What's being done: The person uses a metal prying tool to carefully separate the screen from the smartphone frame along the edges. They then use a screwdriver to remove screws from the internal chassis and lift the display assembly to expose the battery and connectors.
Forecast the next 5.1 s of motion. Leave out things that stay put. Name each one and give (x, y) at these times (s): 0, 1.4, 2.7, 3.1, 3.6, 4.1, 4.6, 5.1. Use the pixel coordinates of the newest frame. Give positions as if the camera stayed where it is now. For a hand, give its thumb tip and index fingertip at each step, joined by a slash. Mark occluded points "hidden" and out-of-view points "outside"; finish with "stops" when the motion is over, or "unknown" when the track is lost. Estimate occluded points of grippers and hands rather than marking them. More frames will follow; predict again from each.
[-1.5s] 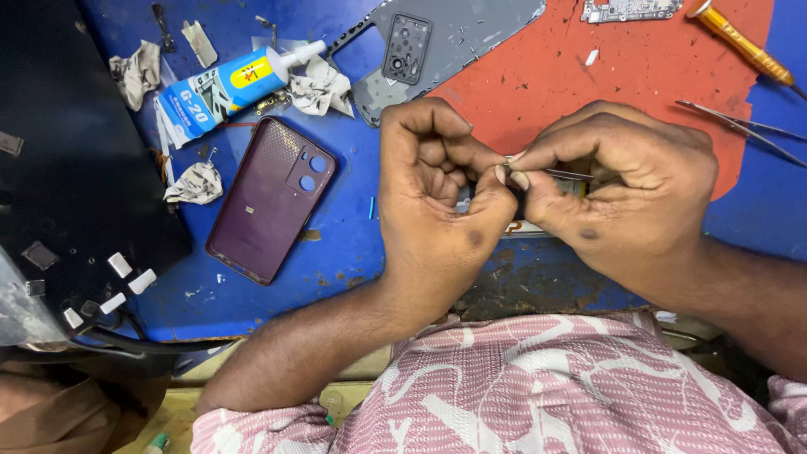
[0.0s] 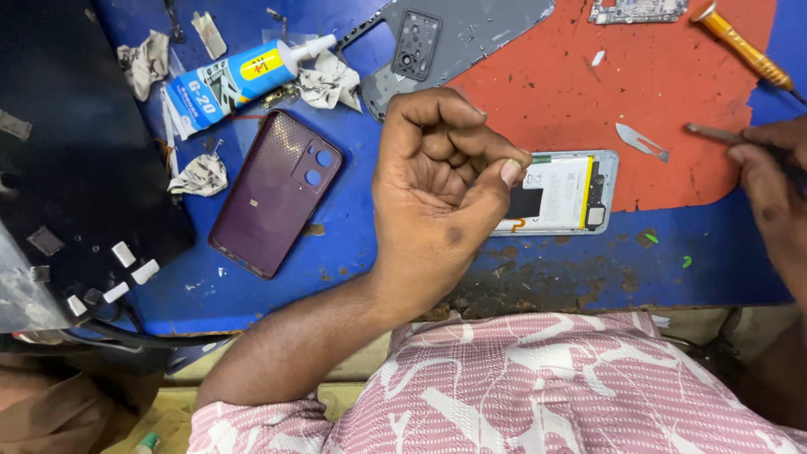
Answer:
silver metal tweezers: (757, 145) (679, 198) (674, 230) (698, 174) (705, 177) (709, 181) (711, 187) (709, 199)
tiny phone component: (526, 165) (544, 166) (547, 165) (563, 159) (564, 172) (563, 177) (559, 178) (554, 180)
left hand: (507, 166)/(470, 131) (521, 172)/(485, 129) (530, 175)/(492, 135) (536, 175)/(522, 138) (552, 188)/(559, 166) (549, 187)/(553, 170) (545, 185)/(554, 163) (542, 187)/(547, 166)
right hand: (742, 177)/(742, 155) (580, 179)/(612, 174) (570, 196)/(615, 189) (606, 166)/(638, 163) (617, 176)/(655, 163) (619, 176)/(668, 159) (615, 186)/(665, 166) (605, 198)/(660, 176)

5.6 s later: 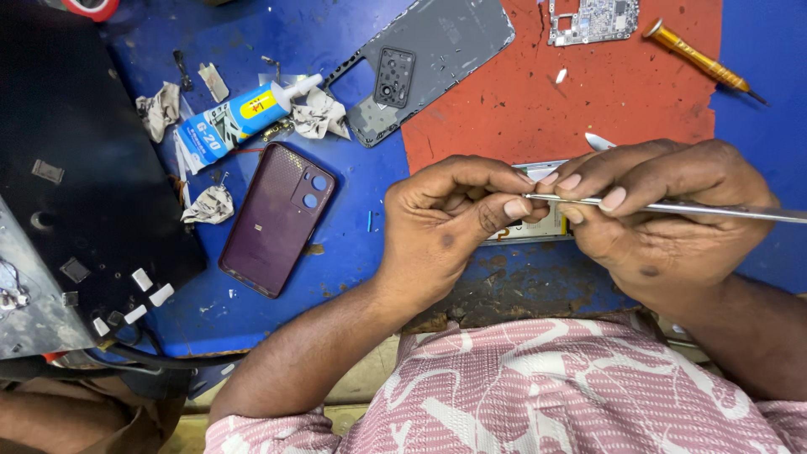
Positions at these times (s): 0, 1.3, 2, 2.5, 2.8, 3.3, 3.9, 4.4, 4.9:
silver metal tweezers: (668, 208) (720, 127) (716, 112) (673, 108) (675, 111) (674, 114) (665, 118) (658, 119) (614, 158)
light blue smartphone frame: (525, 226) (504, 207) (512, 179) (476, 181) (478, 183) (482, 187) (485, 185) (485, 177) (458, 181)
left hand: (515, 204)/(522, 183) (481, 218)/(471, 178) (474, 207)/(469, 175) (447, 194)/(453, 168) (448, 196)/(441, 189) (463, 227)/(441, 198) (456, 198)/(451, 198) (453, 194)/(451, 186) (459, 191)/(440, 197)
right hand: (578, 205)/(620, 186) (629, 142)/(675, 131) (646, 123)/(678, 115) (626, 128)/(669, 119) (639, 136)/(681, 125) (637, 140)/(678, 128) (621, 143)/(660, 123) (608, 141)/(656, 120) (556, 169)/(601, 151)

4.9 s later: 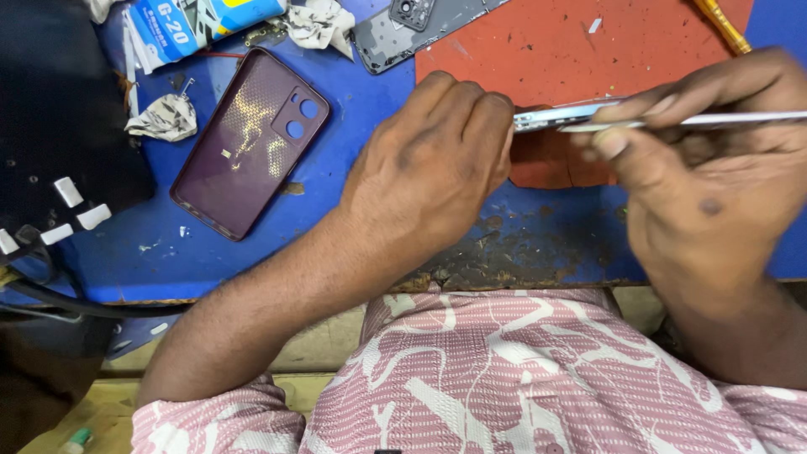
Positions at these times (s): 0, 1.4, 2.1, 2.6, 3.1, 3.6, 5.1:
silver metal tweezers: (696, 121) (657, 124) (655, 125) (657, 134) (654, 166) (660, 179) (658, 190)
left hand: (504, 140)/(484, 143) (505, 150)/(492, 137) (508, 146)/(491, 140) (507, 154)/(491, 142) stops
right hand: (622, 127)/(681, 112) (566, 123)/(608, 119) (568, 127)/(610, 105) (569, 137)/(610, 115) (556, 165)/(600, 136) (575, 158)/(609, 144) (556, 147)/(584, 146)

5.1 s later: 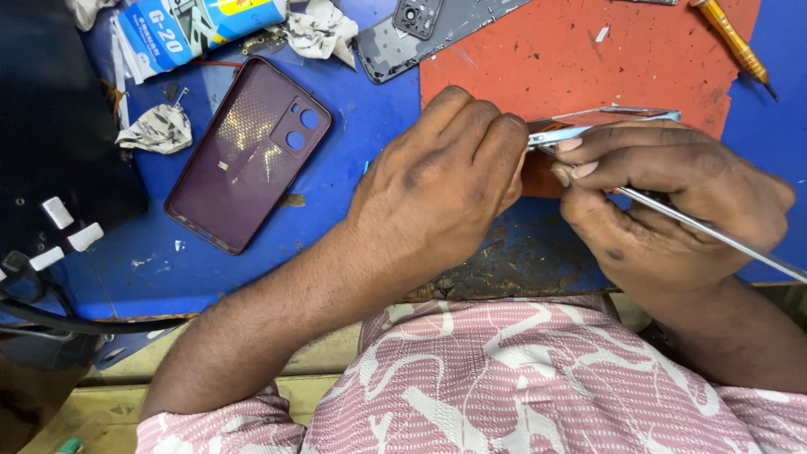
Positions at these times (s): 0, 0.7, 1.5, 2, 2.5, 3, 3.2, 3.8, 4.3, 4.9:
right hand: (566, 165)/(597, 167) (580, 176)/(615, 161) (573, 179)/(604, 166) (583, 182)/(602, 161) (582, 179)/(605, 173) (576, 176)/(605, 170) (578, 183)/(605, 175) (580, 180)/(601, 177) (580, 179)/(597, 185) (579, 185)/(602, 179)

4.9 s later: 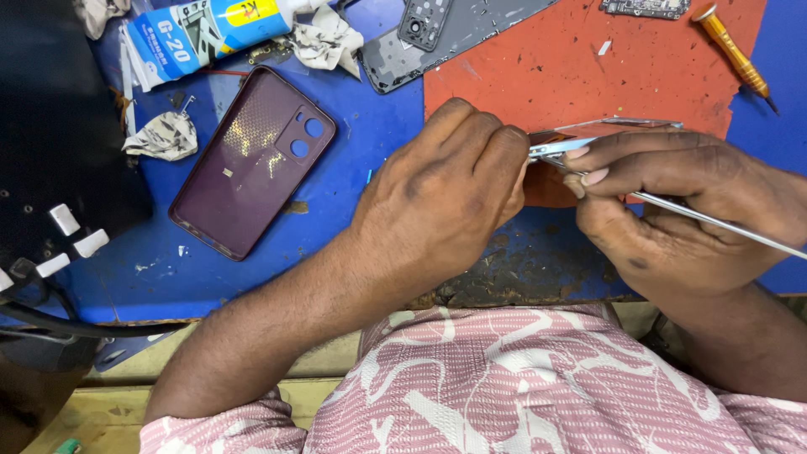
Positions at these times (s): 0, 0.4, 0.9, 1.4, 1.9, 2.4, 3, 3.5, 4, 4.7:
silver metal tweezers: (675, 208) (675, 210) (675, 213) (674, 210) (673, 207) (673, 206) (672, 206) (670, 197) (670, 203) (664, 229)
right hand: (579, 191)/(602, 185) (577, 180)/(606, 177) (576, 182)/(599, 186) (578, 189)/(592, 191) (582, 189)/(592, 190) (581, 187)/(597, 189) (576, 186)/(591, 186) (579, 175)/(624, 161) (575, 181)/(608, 175) (566, 181)/(611, 181)

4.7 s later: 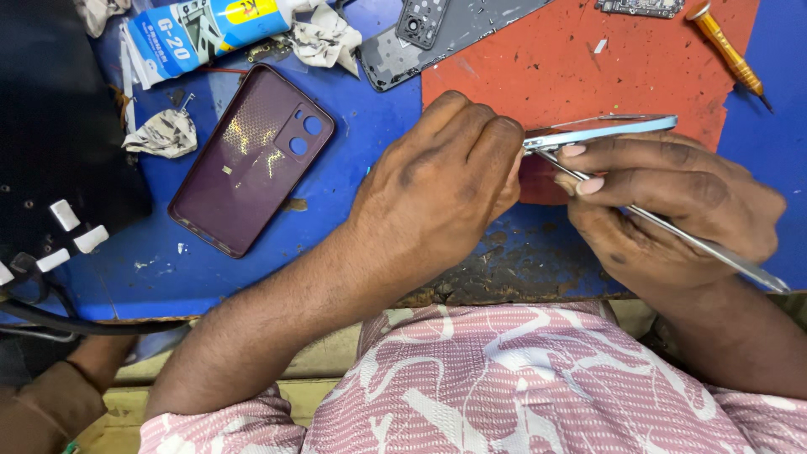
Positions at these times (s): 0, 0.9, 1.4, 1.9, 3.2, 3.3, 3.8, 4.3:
silver metal tweezers: (662, 223) (673, 188) (671, 194) (667, 204) stops
right hand: (564, 176)/(609, 176) (584, 175)/(615, 167) (577, 174)/(601, 167) (574, 180)/(602, 168) (572, 174)/(602, 174) (572, 177)/(606, 176) (571, 176)/(608, 167) (579, 173)/(611, 164)

